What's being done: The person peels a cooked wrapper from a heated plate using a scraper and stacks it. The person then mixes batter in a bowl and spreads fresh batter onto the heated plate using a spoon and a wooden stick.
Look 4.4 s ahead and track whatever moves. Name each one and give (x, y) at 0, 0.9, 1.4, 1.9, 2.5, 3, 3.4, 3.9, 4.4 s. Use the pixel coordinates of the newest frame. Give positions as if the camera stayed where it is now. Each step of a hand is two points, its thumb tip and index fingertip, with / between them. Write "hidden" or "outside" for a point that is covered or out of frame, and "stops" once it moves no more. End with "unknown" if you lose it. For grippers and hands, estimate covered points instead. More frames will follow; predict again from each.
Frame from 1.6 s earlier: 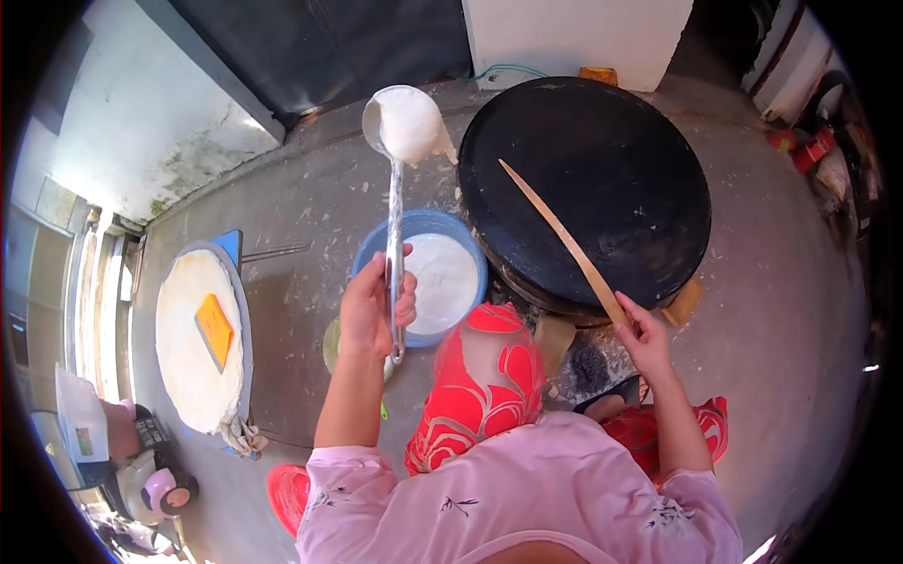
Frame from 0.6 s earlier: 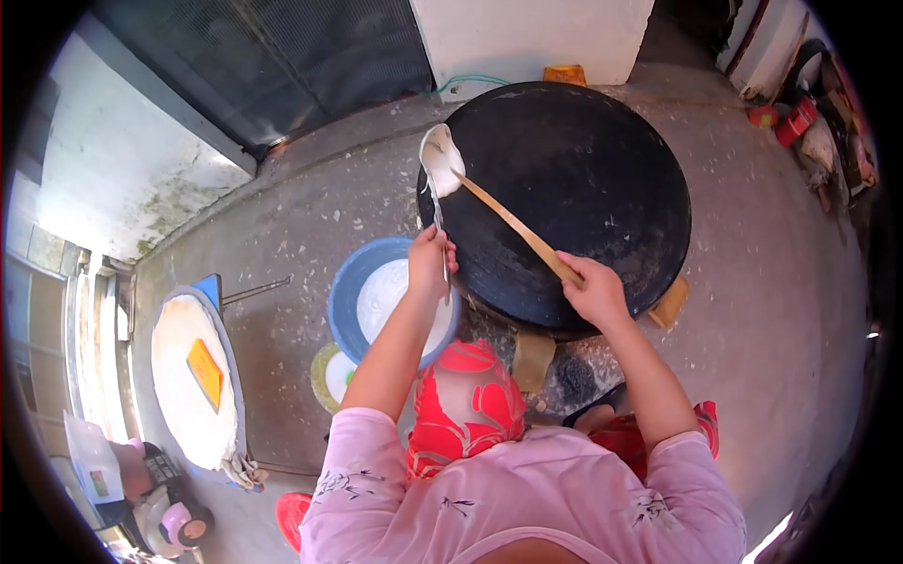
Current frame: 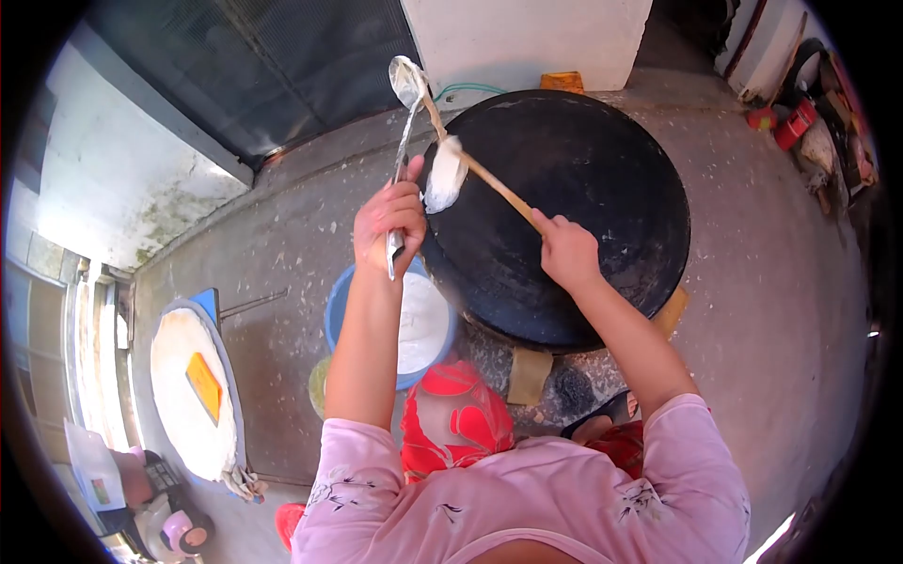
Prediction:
metal ladle: (402, 149) (352, 303) (370, 346) (374, 345) (374, 342) (373, 341) (369, 343) (369, 339) (340, 332)
wooden spreading stick: (505, 192) (507, 210) (511, 179) (546, 162) (541, 184) (582, 164) (592, 177) (591, 185) (644, 177)
left hand: (396, 183)/(423, 157) (345, 340)/(362, 322) (368, 367)/(378, 353) (370, 368)/(381, 356) (371, 364)/(381, 353) (369, 365)/(380, 353) (366, 363)/(378, 351) (366, 359)/(378, 346) (338, 354)/(351, 339)
right hand: (549, 243)/(539, 213) (554, 254)/(541, 231) (540, 230)/(537, 200) (578, 209)/(572, 183) (566, 231)/(561, 198) (587, 212)/(595, 185) (595, 226)/(605, 197) (602, 241)/(608, 205) (646, 221)/(654, 206)

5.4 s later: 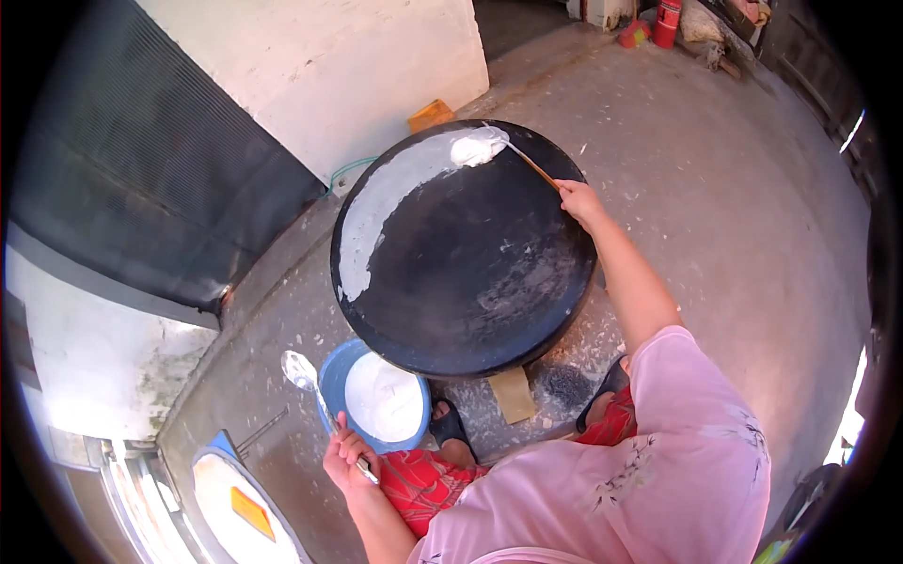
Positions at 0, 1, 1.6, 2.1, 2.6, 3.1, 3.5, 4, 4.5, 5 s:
metal ladle: (325, 409) (324, 415) (322, 419) (319, 421) (320, 428) (314, 431) (310, 437) (311, 439) stops
wooden spreading stick: (538, 169) (504, 219) (460, 257) (455, 267) (448, 313) (418, 353) (394, 368) (396, 383) (414, 373) (464, 376)
left hand: (335, 431)/(340, 415) (332, 437)/(340, 421) (330, 440)/(338, 424) (327, 441)/(335, 426) (326, 445)/(334, 431) (322, 446)/(329, 435) (318, 451)/(325, 439) (318, 453)/(325, 440) (320, 453)/(327, 442) (323, 450)/(333, 440)
right hand: (554, 190)/(544, 182) (526, 229)/(521, 219) (490, 262)/(482, 254) (475, 283)/(468, 274) (485, 324)/(479, 314) (442, 391)/(441, 371) (407, 406)/(401, 370) (413, 421)/(409, 385) (432, 413)/(428, 378) (478, 429)/(476, 391)

